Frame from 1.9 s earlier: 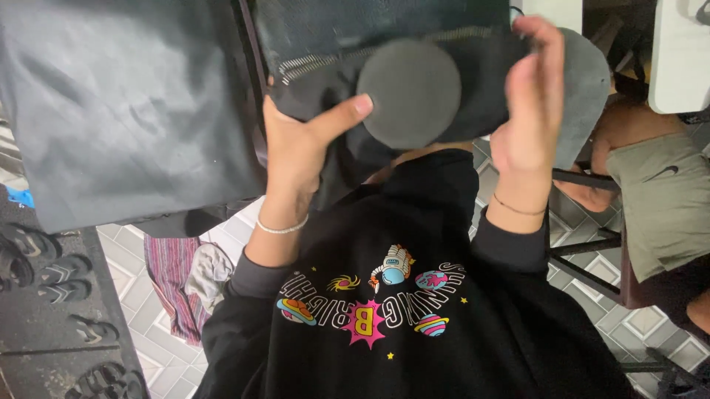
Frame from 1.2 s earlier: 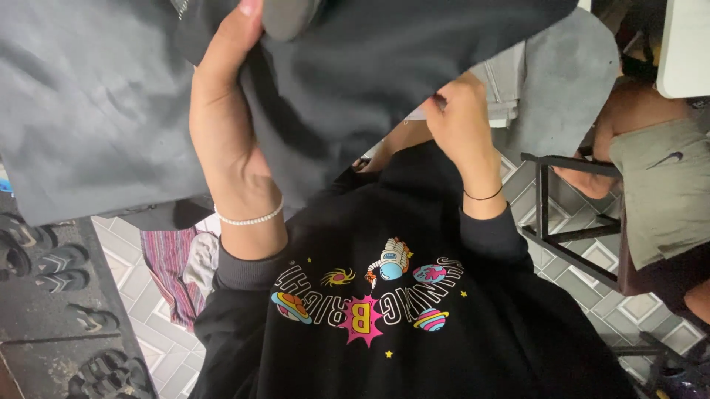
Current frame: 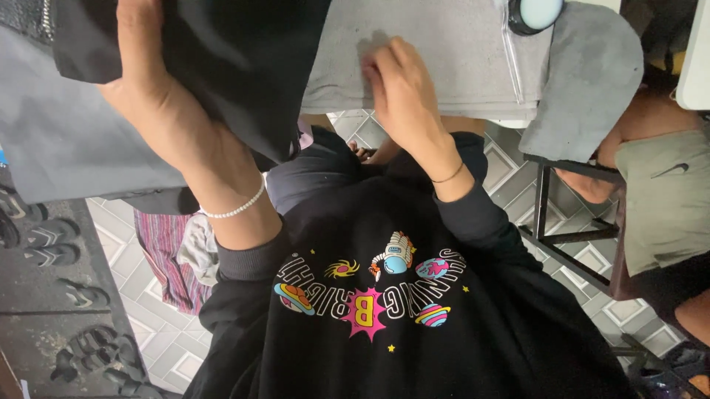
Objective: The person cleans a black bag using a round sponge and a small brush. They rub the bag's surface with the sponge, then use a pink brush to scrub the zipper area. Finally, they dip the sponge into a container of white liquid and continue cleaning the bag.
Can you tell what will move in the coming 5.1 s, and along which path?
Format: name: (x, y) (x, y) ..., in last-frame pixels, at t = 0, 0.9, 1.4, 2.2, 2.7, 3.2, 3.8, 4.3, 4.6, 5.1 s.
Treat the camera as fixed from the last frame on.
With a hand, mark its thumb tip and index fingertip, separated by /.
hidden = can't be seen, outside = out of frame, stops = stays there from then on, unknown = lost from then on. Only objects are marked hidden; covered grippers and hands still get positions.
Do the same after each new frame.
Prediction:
small black flap bag: (205, 39) (214, 56) (210, 60) (199, 52) (197, 32) (200, 32) (199, 33) (199, 34) (231, 24) (400, 43)
round dark grey sponge: hidden (210, 16) (207, 18) (198, 9) outside outside outside outside outside (445, 63)
left hand: outside (159, 10)/outside (153, 15)/outside (143, 3)/outside outside outside (151, 6)/outside (152, 9)/outside (225, 28)/outside (400, 60)/(365, 15)
right hand: (374, 65)/(373, 72) (358, 75)/(349, 72) (317, 86)/(303, 79) (367, 31)/(362, 34) (369, 28)/(367, 32) (393, 97)/(393, 104) (410, 34)/(405, 39) outside (491, 44)/(473, 38) (491, 96)/(509, 46)

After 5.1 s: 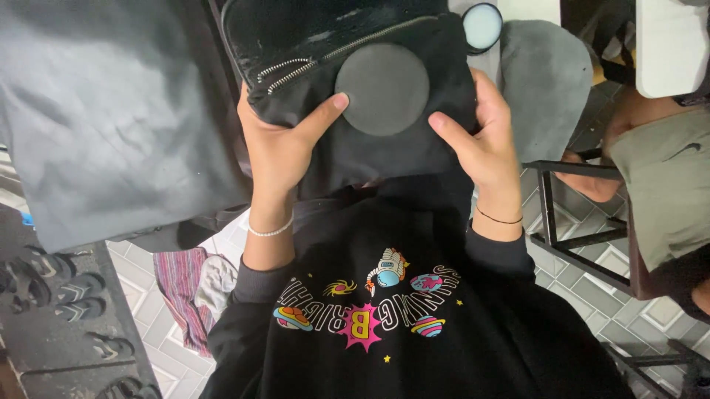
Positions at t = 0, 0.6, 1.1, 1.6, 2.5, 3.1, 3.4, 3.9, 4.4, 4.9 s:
round dark grey sponge: (382, 90) (380, 98) (372, 86) (366, 83) (384, 141) (372, 138) (374, 141) (383, 109) (396, 102) outside
left hand: (343, 92)/(306, 61) (353, 95)/(300, 56) (345, 87)/(278, 51) (349, 93)/(327, 64) (389, 158)/(372, 123) (372, 159)/(364, 130) (366, 152)/(367, 131) (376, 107)/(379, 87) (384, 110)/(370, 80) (368, 120)/(367, 102)
right hand: (433, 111)/(441, 68) (412, 99)/(438, 60) (409, 93)/(443, 57) (383, 89)/(396, 72) (406, 142)/(419, 123) (379, 175)/(380, 170) (393, 150)/(412, 119) (394, 141)/(395, 132) (412, 117)/(424, 97) outside

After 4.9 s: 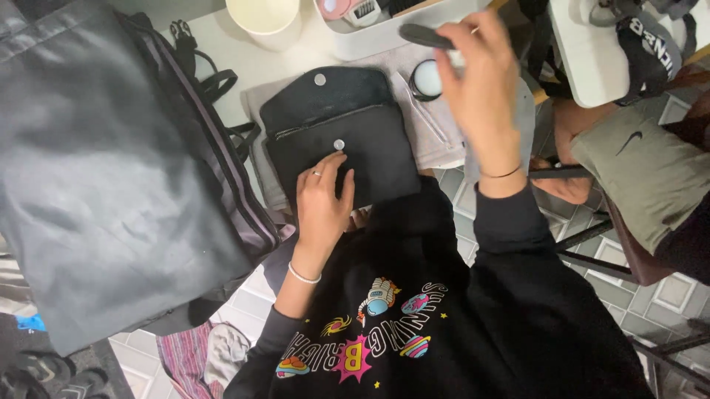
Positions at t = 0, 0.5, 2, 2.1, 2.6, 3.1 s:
right hand: (442, 50)/(442, 32) (458, 28)/(459, 13) (434, 119)/(426, 109) (430, 125)/(427, 114) (422, 130)/(422, 120) (464, 59)/(458, 49)

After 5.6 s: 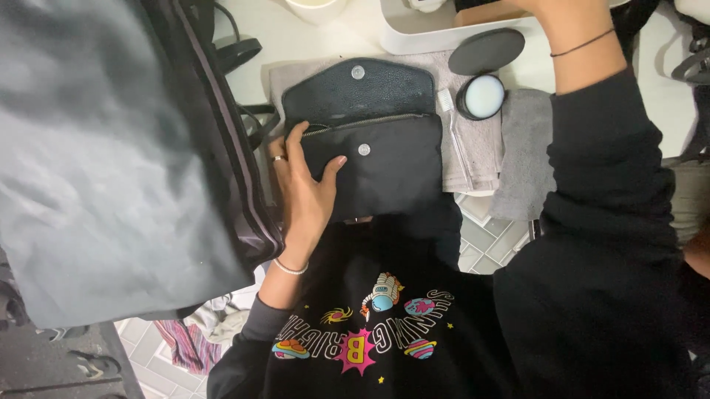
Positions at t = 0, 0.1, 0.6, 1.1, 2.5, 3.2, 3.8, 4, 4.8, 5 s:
small black flap bag: (364, 140) (363, 140) (369, 147) (377, 154) stops
pink brush with white bristles: hidden hidden (418, 121) (398, 168) (406, 164) (430, 154) (437, 149) (447, 145) (435, 145) (424, 153)
left hand: (339, 159)/(303, 122) (337, 158)/(307, 128) (341, 167)/(320, 160) (327, 172)/(335, 171) (325, 170)/(330, 171) (323, 167)/(327, 172) stops

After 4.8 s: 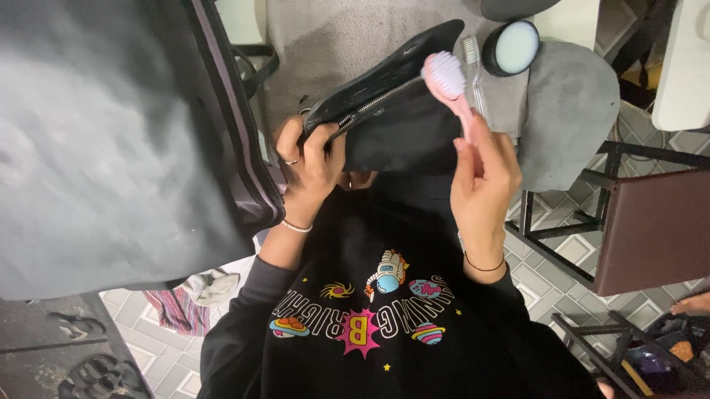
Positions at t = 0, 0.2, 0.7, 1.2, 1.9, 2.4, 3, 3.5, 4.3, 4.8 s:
pink brush with white bristles: (458, 101) (445, 110) (405, 131) (383, 144) (375, 143) (361, 153) (419, 119) (440, 111) (479, 95) (464, 102)
left hand: (327, 117)/(331, 124) (326, 119)/(332, 126) (329, 120)/(333, 125) (334, 121)/(316, 120) (339, 117)/(297, 120) (341, 120)/(297, 118) (343, 117)/(310, 116) (341, 120)/(334, 107) (330, 114)/(340, 120) (330, 117)/(337, 123)
right hand: (463, 138)/(469, 116) (451, 144)/(459, 121) (417, 159)/(420, 136) (396, 170)/(396, 148) (385, 168)/(386, 145) (375, 175)/(374, 154) (424, 151)/(430, 128) (443, 141)/(451, 119) (488, 135)/(490, 109) (472, 136)/(473, 112)

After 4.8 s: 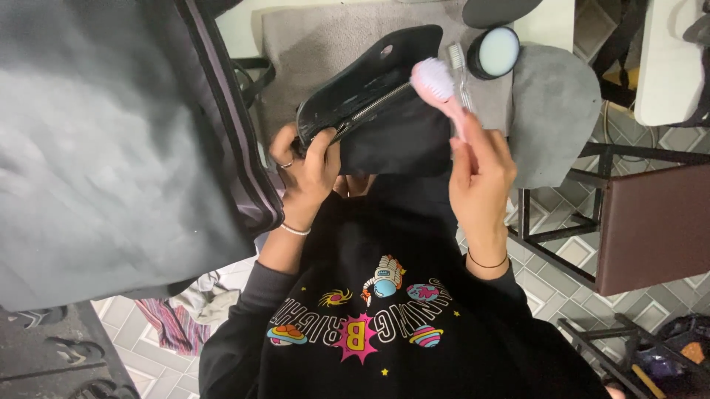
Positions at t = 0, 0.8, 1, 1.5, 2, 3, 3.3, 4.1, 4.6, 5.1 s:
pink brush with white bristles: (450, 106) (406, 132) (396, 139) (462, 102) (452, 104) (401, 137) (373, 155) (381, 148) (388, 143) (413, 124)
left hand: (324, 125)/(331, 130) (321, 124)/(328, 127) (324, 123)/(329, 126) (321, 126)/(329, 130) (324, 124)/(330, 130) (318, 125)/(320, 130) (327, 127)/(308, 135) (329, 124)/(300, 136) (325, 124)/(301, 135) (326, 127)/(323, 127)
right hand: (460, 138)/(460, 115) (415, 158)/(416, 136) (407, 165)/(407, 144) (468, 135)/(471, 115) (461, 137)/(462, 115) (409, 163)/(411, 141) (389, 179)/(386, 156) (394, 174)/(392, 150) (398, 170)/(398, 147) (420, 152)/(423, 129)

